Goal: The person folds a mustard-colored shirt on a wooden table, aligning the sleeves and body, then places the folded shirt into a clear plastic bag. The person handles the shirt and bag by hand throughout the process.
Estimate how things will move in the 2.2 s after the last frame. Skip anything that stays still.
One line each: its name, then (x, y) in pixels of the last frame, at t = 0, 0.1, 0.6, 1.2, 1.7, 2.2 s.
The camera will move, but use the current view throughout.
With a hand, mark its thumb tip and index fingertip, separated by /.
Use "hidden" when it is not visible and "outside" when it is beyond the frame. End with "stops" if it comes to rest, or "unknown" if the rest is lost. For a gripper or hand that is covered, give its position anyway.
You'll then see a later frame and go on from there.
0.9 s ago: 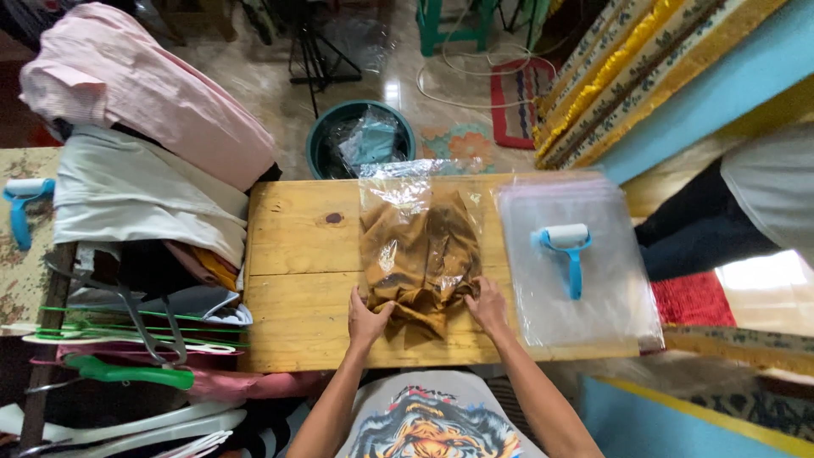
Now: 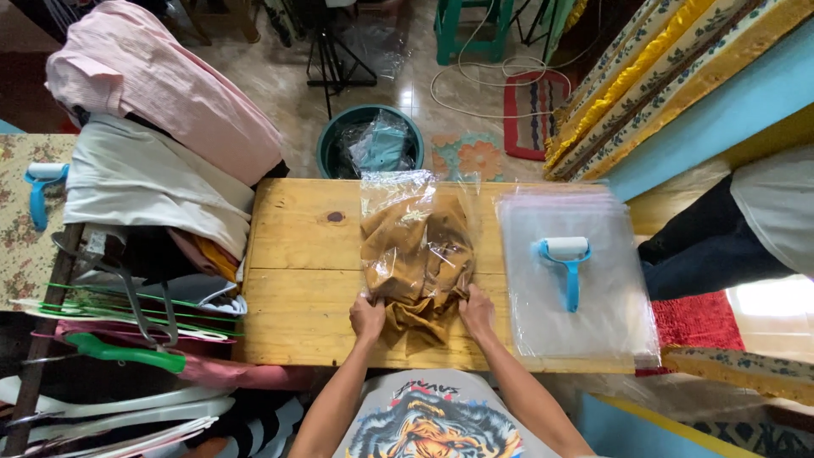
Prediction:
mustard-colored shirt: (418, 267) (418, 263) (419, 246) (417, 253) stops
clear plastic bag: (420, 246) (419, 242) (420, 221) (418, 230) (419, 233) (421, 239)
left hand: (383, 298)/(376, 302) (384, 292)/(380, 300) (368, 261)/(368, 274) (365, 283)/(361, 274) (366, 297)/(362, 277) (353, 280)/(355, 283)
right hand: (459, 300)/(464, 294) (462, 292)/(468, 294) (464, 268)/(469, 268) (478, 279)/(473, 263) (470, 292)/(484, 262) (474, 279)/(481, 277)

